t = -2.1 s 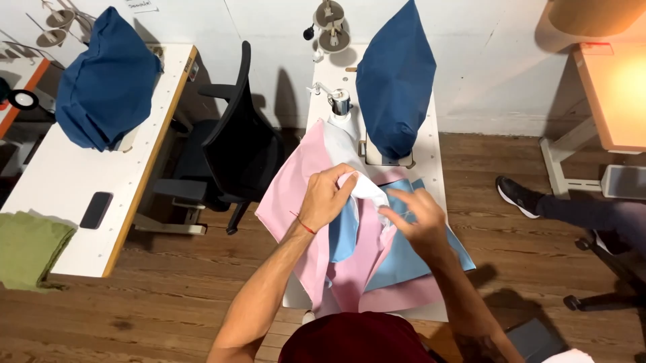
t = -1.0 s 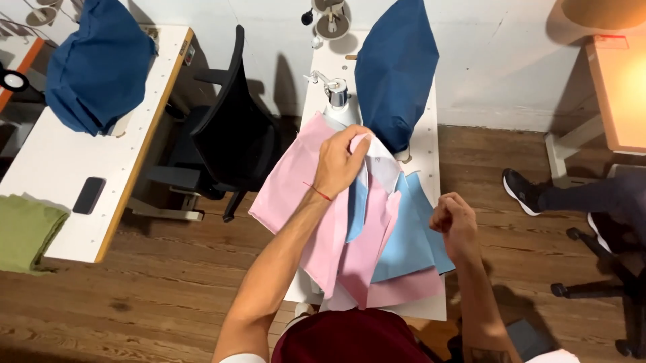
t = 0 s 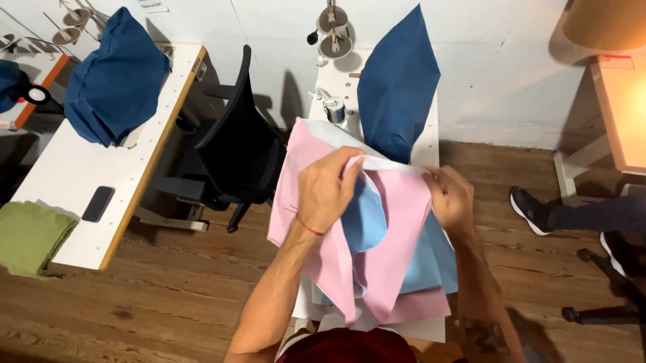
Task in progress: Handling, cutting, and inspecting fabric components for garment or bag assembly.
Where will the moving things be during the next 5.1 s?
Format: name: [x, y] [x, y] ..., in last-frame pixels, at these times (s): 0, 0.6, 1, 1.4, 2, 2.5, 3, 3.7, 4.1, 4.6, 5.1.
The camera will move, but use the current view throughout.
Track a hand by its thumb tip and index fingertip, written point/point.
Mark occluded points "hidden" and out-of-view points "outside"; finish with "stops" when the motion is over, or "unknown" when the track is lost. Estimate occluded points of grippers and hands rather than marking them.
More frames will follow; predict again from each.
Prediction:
pink and white fabric bag with blue lining: [351, 217] [343, 203] [372, 221] [396, 202] [399, 192] [399, 192] [399, 192] [405, 216] [391, 260] [387, 234] [402, 241]
small thread snips: hidden hidden hidden hidden hidden [317, 237] [388, 257] hidden hidden hidden hidden
left hand: [360, 158]/[360, 155] [274, 164]/[277, 148] [444, 135]/[438, 129] [398, 223]/[394, 198] [362, 218]/[359, 204] [327, 228]/[327, 223] [330, 246]/[334, 233] [372, 201]/[371, 198] [344, 206]/[351, 203] [349, 280]/[349, 274] [308, 324]/[303, 330]
right hand: [427, 176]/[422, 169] [400, 153]/[396, 144] [459, 147]/[458, 143] [527, 186]/[521, 192] [399, 198]/[361, 202] [337, 225]/[328, 222] [382, 267]/[386, 264] [409, 212]/[417, 199] [393, 228]/[405, 212] [429, 262]/[432, 274] [400, 297]/[418, 327]

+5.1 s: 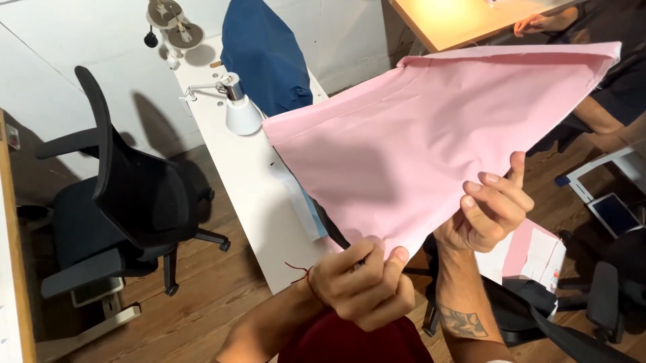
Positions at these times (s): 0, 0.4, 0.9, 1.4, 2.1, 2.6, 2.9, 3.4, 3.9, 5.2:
pink and white fabric bag with blue lining: [419, 141] [423, 147] [402, 196] [439, 177] [382, 209] [375, 230] [367, 209] [346, 176] [335, 189] [342, 181]
left hand: [390, 262]/[388, 271] [387, 267]/[388, 279] [363, 295]/[349, 286] [351, 284]/[346, 292] [298, 250]/[293, 251] [287, 193]/[288, 174] [301, 186]/[302, 166] [287, 175]/[290, 167] [337, 252]/[334, 240] [282, 177]/[275, 168]
right hand: [435, 191]/[463, 200] [438, 204]/[471, 212] [503, 166]/[500, 178] [493, 195]/[513, 199] [455, 143]/[471, 135] [433, 170]/[445, 164] [435, 166]/[448, 139] [438, 113]/[439, 101] [401, 214]/[399, 200] [376, 231]/[370, 237]

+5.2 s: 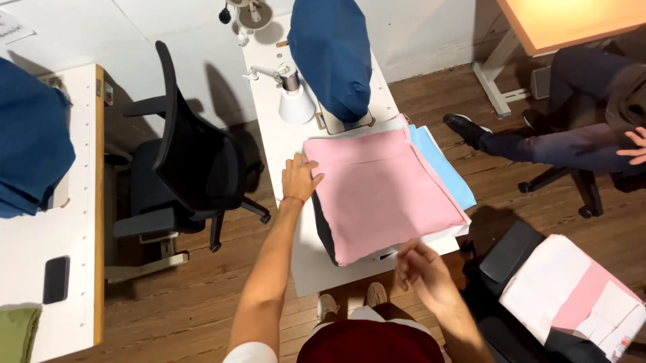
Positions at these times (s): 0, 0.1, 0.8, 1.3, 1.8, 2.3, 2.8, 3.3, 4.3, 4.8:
pink and white fabric bag with blue lining: [382, 194] [381, 194] [354, 209] [354, 209] [354, 209] [354, 209] [354, 209] [354, 209] [364, 202] [345, 204]
left hand: [322, 177]/[317, 167] [315, 172]/[314, 173] [257, 220]/[254, 223] [291, 300]/[292, 299] [257, 267]/[261, 266] [195, 244]/[217, 214] [280, 291]/[287, 280] [300, 332]/[300, 327] [345, 271]/[345, 240] [341, 272]/[336, 252]
right hand: [410, 250]/[403, 256] [410, 261]/[402, 263] [419, 255]/[409, 253] [390, 269]/[382, 249] outside/[530, 336] outside/[432, 330] [426, 321]/[441, 288] [337, 352]/[343, 346] [431, 243]/[430, 233] [420, 223]/[418, 224]

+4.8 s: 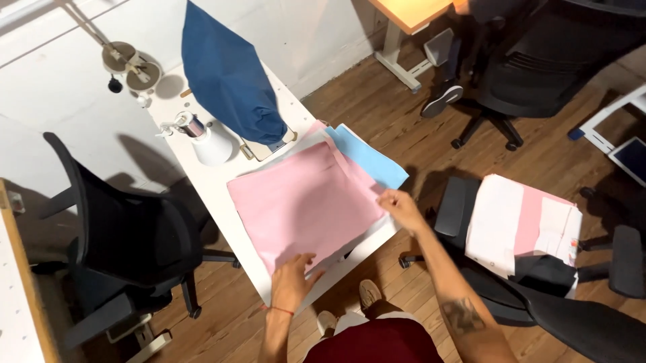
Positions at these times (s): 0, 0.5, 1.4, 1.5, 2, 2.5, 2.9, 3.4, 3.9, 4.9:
pink and white fabric bag with blue lining: [308, 212] [294, 234] [289, 235] [291, 240] [286, 256] [299, 252] [302, 251] [300, 253] [299, 243] [294, 243]
left hand: [323, 273]/[313, 257] [340, 233]/[333, 222] [273, 222]/[272, 217] [255, 233]/[255, 229] [258, 220]/[221, 184] [285, 175]/[286, 165] [292, 174]/[291, 168] [290, 185]/[286, 186] [309, 175]/[308, 167] [301, 185]/[301, 182]
right hand: [379, 204]/[377, 206] [353, 213]/[362, 220] [309, 170]/[311, 145] [294, 161]/[293, 135] [286, 170]/[280, 166] [320, 175]/[314, 171] [321, 175]/[312, 176] [322, 170]/[317, 169] [323, 180]/[316, 169] [321, 183]/[318, 172]

